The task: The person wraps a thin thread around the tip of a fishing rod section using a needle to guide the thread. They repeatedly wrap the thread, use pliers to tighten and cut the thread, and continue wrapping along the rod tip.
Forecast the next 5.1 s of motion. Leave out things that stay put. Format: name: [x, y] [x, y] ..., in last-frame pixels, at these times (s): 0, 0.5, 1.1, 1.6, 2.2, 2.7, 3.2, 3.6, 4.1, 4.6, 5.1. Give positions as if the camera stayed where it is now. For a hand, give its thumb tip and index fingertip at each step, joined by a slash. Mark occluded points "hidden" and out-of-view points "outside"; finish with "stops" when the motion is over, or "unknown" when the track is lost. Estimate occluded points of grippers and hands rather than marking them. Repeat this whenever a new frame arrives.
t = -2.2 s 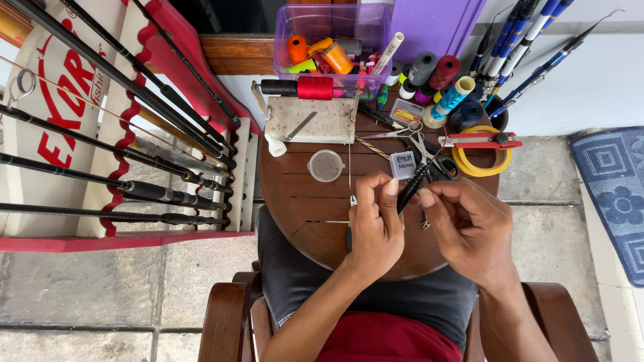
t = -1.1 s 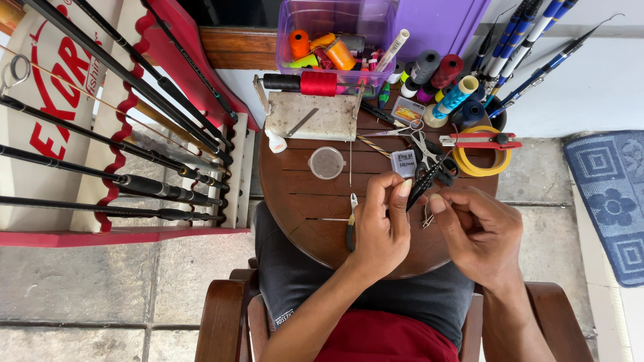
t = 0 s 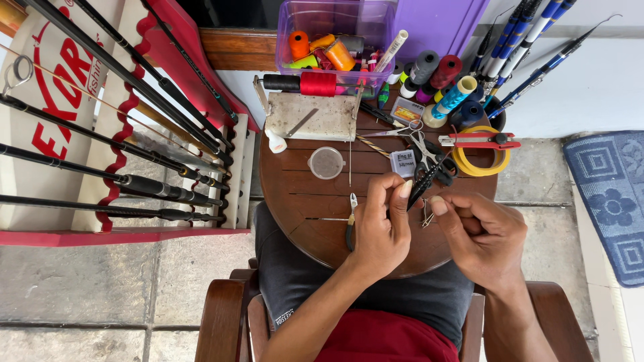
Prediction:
black and blue telescopic fishing rod: [412, 199] [414, 201] [413, 201] [413, 208] [415, 201] [423, 183] [394, 182] [393, 188] [393, 184] stops
thin wrapping thread: [425, 197] [427, 200] [424, 201] hidden hidden hidden [437, 193] [435, 193] [433, 198] [438, 199] [438, 199]
left hand: [402, 185]/[406, 189] [404, 187]/[409, 191] [404, 189]/[408, 192] [408, 192]/[413, 193] [406, 190]/[404, 182] [415, 198]/[424, 180] [396, 194]/[396, 170] [401, 198]/[398, 174] [395, 195]/[399, 172] [394, 195]/[403, 175] [392, 191]/[406, 173]
right hand: [438, 203]/[434, 208] [440, 204]/[435, 208] [433, 206]/[431, 204] [424, 201]/[424, 199] [427, 191]/[424, 190] [432, 185]/[427, 183] [467, 198]/[468, 204] [466, 197]/[467, 204] [464, 201]/[465, 205] [471, 198]/[474, 199] [481, 199]/[482, 201]

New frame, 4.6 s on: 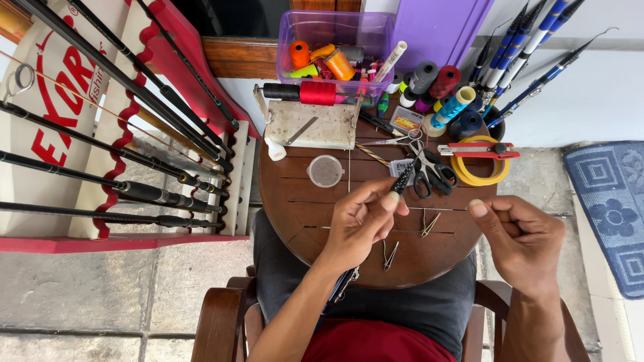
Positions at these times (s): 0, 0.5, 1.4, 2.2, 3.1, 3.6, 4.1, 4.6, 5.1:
black and blue telescopic fishing rod: [394, 191] [392, 190] [387, 200] [395, 202] [397, 202] [398, 211] [400, 208] [405, 205] [398, 210]
left hand: [394, 204]/[403, 184] [392, 200]/[406, 181] [400, 206]/[394, 197] [403, 209]/[408, 188] [402, 211]/[409, 191] [409, 217]/[408, 201] [412, 215]/[413, 195] [410, 216]/[411, 200] [411, 217]/[403, 199]
right hand: [472, 208]/[474, 209] [481, 208]/[482, 210] [487, 209]/[488, 209] [479, 210]/[481, 212] [477, 214]/[480, 215] [472, 215]/[474, 216] [467, 218]/[469, 218] [464, 216]/[467, 213] [473, 217]/[476, 216]

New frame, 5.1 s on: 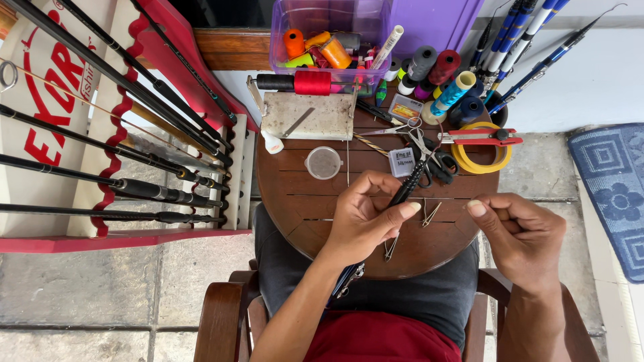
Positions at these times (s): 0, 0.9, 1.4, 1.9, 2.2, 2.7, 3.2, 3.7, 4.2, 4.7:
thin wrapping thread: [443, 199] [442, 200] [435, 211] [440, 204] [442, 203] [438, 201] stops
left hand: [410, 209]/[401, 190] [407, 207]/[403, 191] [402, 202]/[397, 187] [402, 207]/[402, 193] [401, 205]/[412, 194] [392, 201]/[393, 194] [395, 198]/[401, 191] [401, 202]/[393, 188] [405, 205]/[412, 192] [410, 199]/[409, 209]
right hand: [473, 206]/[476, 205] [474, 206]/[476, 205] [463, 228]/[467, 226] [474, 216]/[477, 211] [478, 210]/[480, 207] [479, 208]/[482, 204] [478, 207]/[480, 201] [471, 213]/[475, 208] [466, 209]/[470, 203] [458, 208]/[461, 200]

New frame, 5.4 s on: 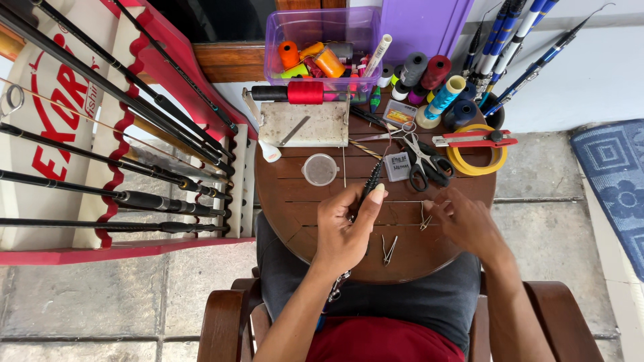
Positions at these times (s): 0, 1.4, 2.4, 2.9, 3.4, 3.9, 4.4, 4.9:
black and blue telescopic fishing rod: [361, 200] [394, 202] [394, 203] [393, 203] [392, 202] [391, 202] [357, 202] [368, 202]
metal spring clip: [426, 217] [429, 203] [432, 202] [426, 206] [422, 206] [418, 206] [433, 199] [427, 213]
left hand: [379, 193]/[386, 197] [404, 197]/[395, 187] [405, 199]/[404, 188] [403, 198]/[401, 187] [401, 198]/[399, 187] [399, 198]/[398, 187] [373, 186]/[375, 189] [384, 189]/[387, 196]
right hand: [426, 204]/[433, 203] [419, 225]/[450, 201] [429, 224]/[457, 198] [425, 228]/[449, 204] [420, 228]/[444, 206] [420, 226]/[438, 208] [424, 199]/[436, 179] [433, 191]/[416, 180]

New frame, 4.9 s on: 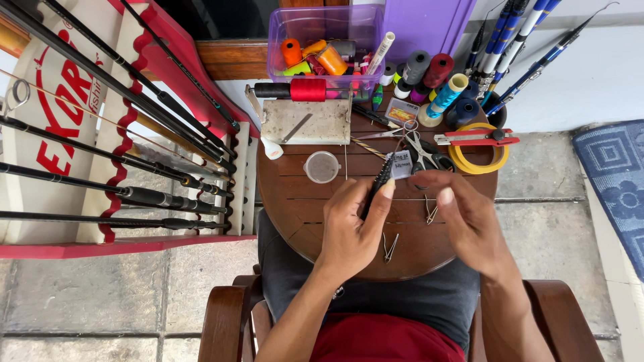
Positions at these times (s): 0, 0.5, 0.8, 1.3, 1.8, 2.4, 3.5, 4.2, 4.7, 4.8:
black and blue telescopic fishing rod: [369, 199] [372, 185] [367, 199] [368, 197] [363, 201] [364, 200] [367, 211] [366, 193] [360, 199] [360, 200]
thin wrapping thread: hidden [422, 200] [437, 200] [432, 198] [432, 200] [433, 200] [435, 200] [437, 201] stops
left hand: [386, 187]/[389, 194] [382, 186]/[391, 197] [398, 194]/[391, 191] [391, 194]/[377, 182] [396, 199]/[379, 182] [394, 197]/[374, 179] [377, 187]/[385, 188] [382, 187]/[388, 170] [385, 190]/[383, 185] [387, 192]/[388, 185]
right hand: [434, 189]/[417, 179] [454, 206]/[454, 212] [475, 201]/[474, 211] [474, 200]/[474, 210] [469, 201]/[469, 208] [471, 202]/[472, 208] [491, 203]/[490, 206] [500, 215]/[500, 217] [495, 215]/[496, 212] [494, 216]/[494, 212]

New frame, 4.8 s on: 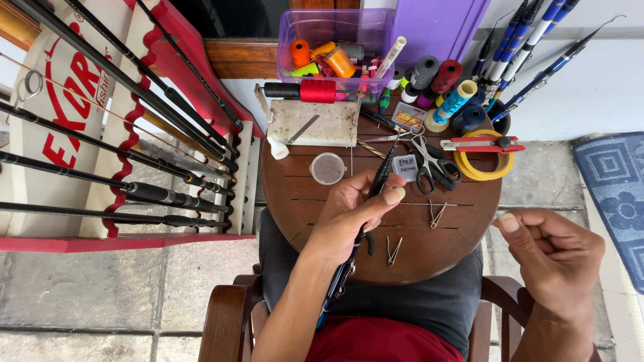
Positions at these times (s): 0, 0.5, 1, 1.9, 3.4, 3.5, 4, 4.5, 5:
black and blue telescopic fishing rod: [369, 201] [373, 195] [380, 194] [372, 193] [369, 199] [368, 199] [370, 210] stops
thin wrapping thread: [449, 206] [447, 204] [437, 200] [420, 192] [430, 208] [433, 209] [444, 204] [438, 203] [438, 203]
left hand: [398, 194]/[398, 187] [405, 190]/[401, 190] [410, 188]/[406, 195] [405, 186]/[400, 186] [388, 199]/[385, 189] [390, 200]/[378, 189] [389, 202]/[378, 195] [385, 198]/[393, 193] [384, 196]/[394, 192]
right hand: [502, 221]/[502, 217] [487, 220]/[487, 222] [409, 180]/[406, 174] [437, 198]/[431, 198] [473, 223]/[471, 218] [476, 227]/[476, 220] [497, 210]/[499, 199] [489, 212]/[491, 200] [490, 211]/[491, 200]

